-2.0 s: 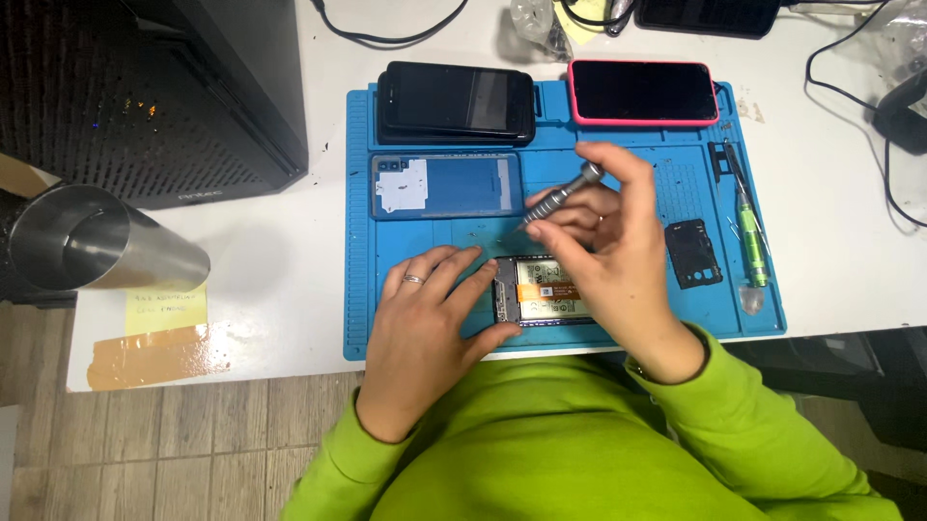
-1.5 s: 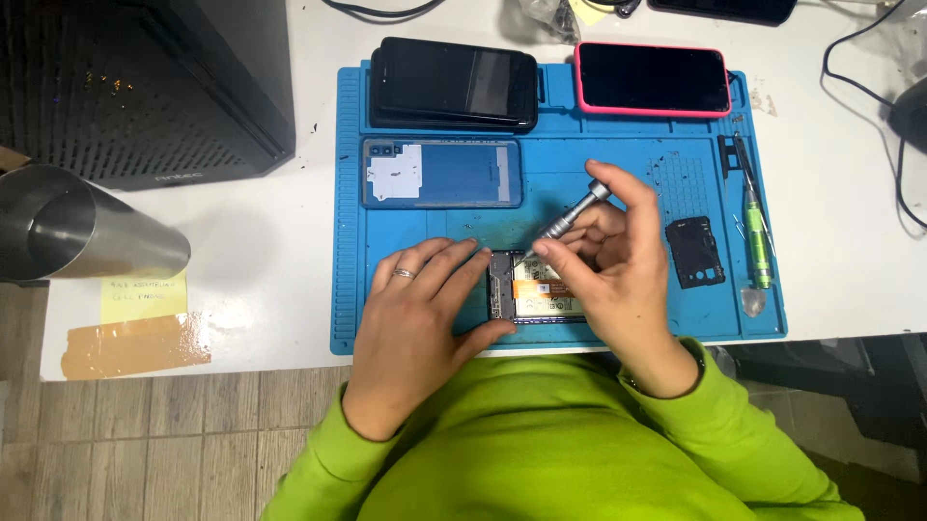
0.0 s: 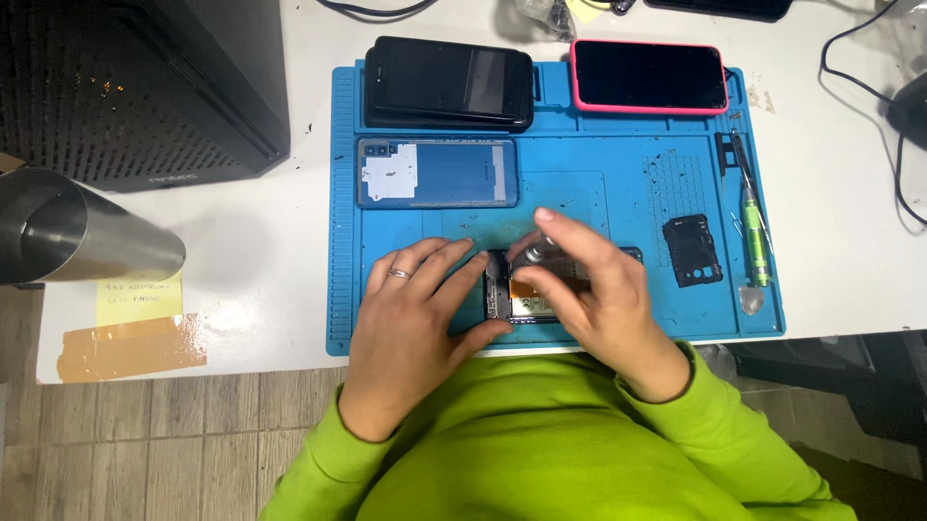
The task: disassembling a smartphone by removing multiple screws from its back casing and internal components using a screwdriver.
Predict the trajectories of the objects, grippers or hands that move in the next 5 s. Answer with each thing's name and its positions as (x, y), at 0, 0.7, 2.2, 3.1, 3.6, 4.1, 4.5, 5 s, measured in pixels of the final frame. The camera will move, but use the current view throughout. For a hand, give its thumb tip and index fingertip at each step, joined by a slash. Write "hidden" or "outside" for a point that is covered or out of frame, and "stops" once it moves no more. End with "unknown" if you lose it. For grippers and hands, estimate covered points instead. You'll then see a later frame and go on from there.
silver precision screwdriver: (532, 253) (543, 240) (537, 250) (531, 252) (560, 227) (562, 171) (503, 156) (507, 160)
right hand: (518, 278)/(541, 216) (520, 270)/(559, 202) (520, 278)/(561, 219) (521, 277)/(547, 213) (525, 254)/(579, 181) (533, 204)/(590, 102) (484, 182)/(511, 103) (488, 188)/(517, 111)

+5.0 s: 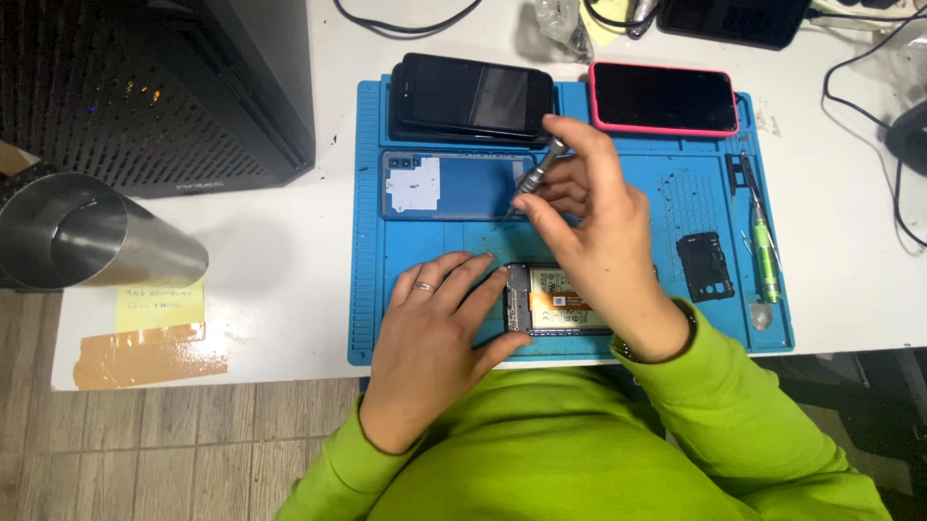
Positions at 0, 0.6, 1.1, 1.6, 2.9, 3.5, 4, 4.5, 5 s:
silver precision screwdriver: (536, 175) (543, 177) (570, 264) (562, 273) (538, 271) (534, 267) (536, 259) (543, 256) (534, 265)
right hand: (515, 201)/(548, 128) (521, 207)/(559, 131) (558, 285)/(599, 231) (554, 299)/(588, 245) (530, 294)/(544, 233) (530, 294)/(534, 226) (523, 288)/(553, 218) (537, 280)/(552, 212) (502, 290)/(548, 230)

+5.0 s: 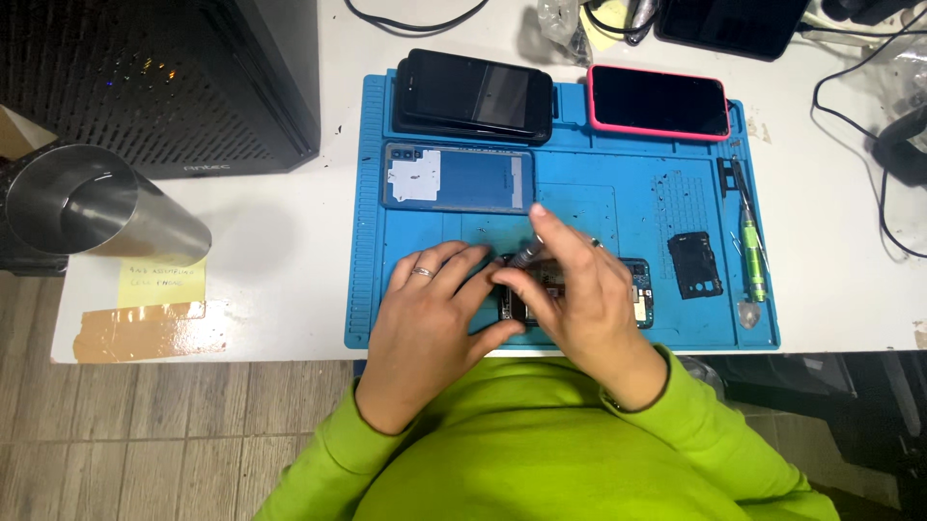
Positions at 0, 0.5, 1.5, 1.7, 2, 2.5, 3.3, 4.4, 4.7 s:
silver precision screwdriver: (527, 253) (544, 226) (517, 183) (540, 192) (584, 262) (581, 280) (579, 284) stops
right hand: (496, 278)/(541, 219) (526, 253)/(555, 170) (505, 207)/(528, 140) (520, 216)/(557, 143) (567, 286)/(619, 232) (565, 295)/(606, 271) (563, 300)/(603, 274) (562, 300)/(601, 274) (558, 302)/(596, 272)

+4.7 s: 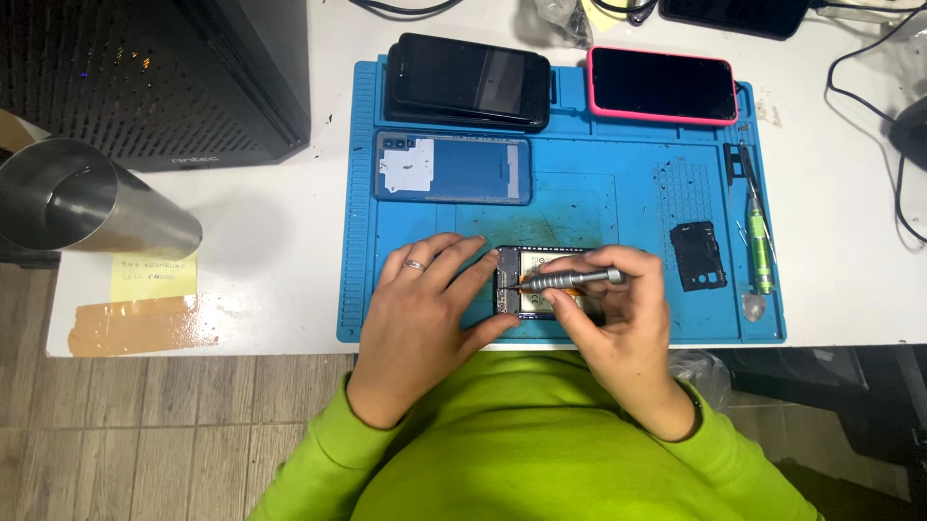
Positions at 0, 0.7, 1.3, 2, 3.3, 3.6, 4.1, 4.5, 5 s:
silver precision screwdriver: (568, 279) (520, 259) (519, 264) (523, 263) (526, 263) (519, 273) (532, 256) (548, 244) (551, 185)
right hand: (550, 295)/(589, 265) (508, 283)/(527, 214) (490, 287)/(525, 229) (514, 279)/(530, 222) (499, 289)/(540, 229) (500, 294)/(524, 244) (506, 284)/(544, 219) (513, 268)/(568, 198) (529, 212)/(574, 122)

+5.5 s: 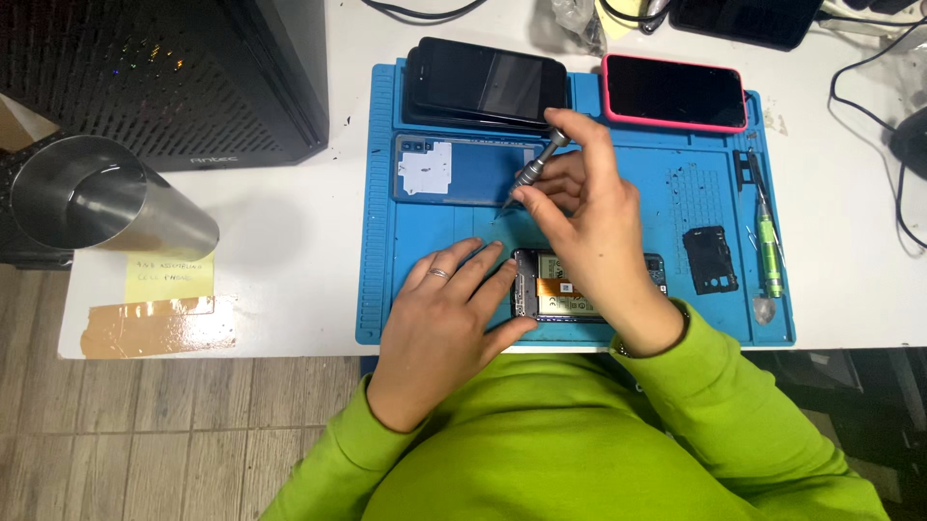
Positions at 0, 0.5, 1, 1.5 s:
silver precision screwdriver: (532, 171) (550, 174) (548, 173) (559, 169)
right hand: (515, 192)/(549, 119) (531, 199)/(565, 125) (531, 195)/(565, 124) (544, 190)/(581, 121)

